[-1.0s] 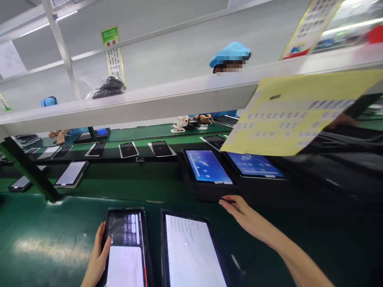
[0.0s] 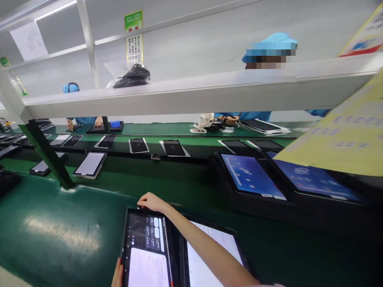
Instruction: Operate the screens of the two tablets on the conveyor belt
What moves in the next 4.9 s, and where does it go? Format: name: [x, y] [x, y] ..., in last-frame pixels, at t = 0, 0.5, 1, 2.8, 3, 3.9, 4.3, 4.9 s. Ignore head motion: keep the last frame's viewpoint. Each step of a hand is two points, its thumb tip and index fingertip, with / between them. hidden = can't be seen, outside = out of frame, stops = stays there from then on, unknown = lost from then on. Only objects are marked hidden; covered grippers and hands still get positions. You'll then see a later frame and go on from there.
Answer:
black-framed tablet with lit screen: hidden hidden hidden [158, 260] [162, 255] [165, 259] stops
black-framed tablet with lit screen: [215, 259] [215, 259] [215, 259] [215, 259] [215, 259] outside stops
right hand: [135, 203]/[140, 207] [135, 204]/[140, 206] [155, 195]/[154, 195] outside/[183, 269] outside/[193, 265] [264, 236]/[263, 232] [207, 222]/[202, 223] [191, 225]/[189, 221]

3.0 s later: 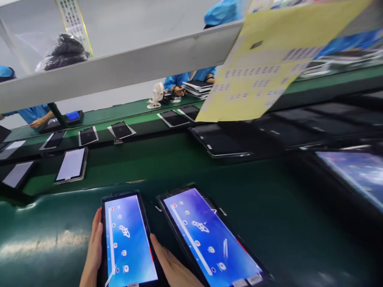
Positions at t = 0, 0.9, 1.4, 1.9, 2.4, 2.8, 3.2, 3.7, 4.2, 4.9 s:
black-framed tablet with lit screen: [208, 237] [209, 236] [207, 237] [207, 237] [207, 237] [199, 240] stops
left hand: [100, 221]/[100, 210] [108, 211]/[104, 200] [111, 217]/[105, 201] [112, 219]/[105, 202] [135, 248]/[133, 224] [183, 263]/[165, 234] [193, 272]/[169, 236] [106, 237]/[99, 228] [109, 233]/[106, 227] [112, 231]/[108, 224]
right hand: outside/[155, 235] [200, 188]/[201, 185] [159, 196]/[157, 197] [152, 201]/[150, 198] [231, 211]/[229, 221] [223, 239]/[226, 255] [221, 235]/[219, 234] [199, 245]/[192, 241] [218, 241]/[211, 239] [215, 244]/[207, 240]

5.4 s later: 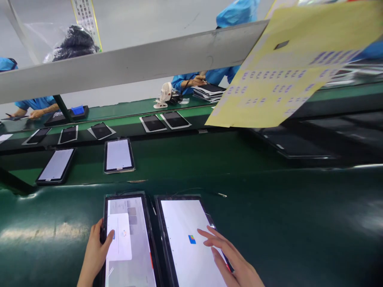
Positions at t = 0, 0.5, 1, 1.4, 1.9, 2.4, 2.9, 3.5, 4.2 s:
left hand: [110, 230]/[104, 220] [108, 228]/[104, 220] [108, 226]/[104, 219] [108, 227]/[104, 220] [108, 226]/[104, 219] [108, 227]/[105, 220] [107, 227]/[104, 220] [121, 228]/[101, 213] [116, 225]/[102, 214]
right hand: [209, 252]/[202, 245] [211, 251]/[203, 244] [199, 254]/[187, 240] [189, 256]/[176, 241] [190, 255]/[178, 240] [179, 253]/[167, 243] [160, 242]/[152, 243] [218, 247]/[214, 246] [215, 247]/[212, 247]

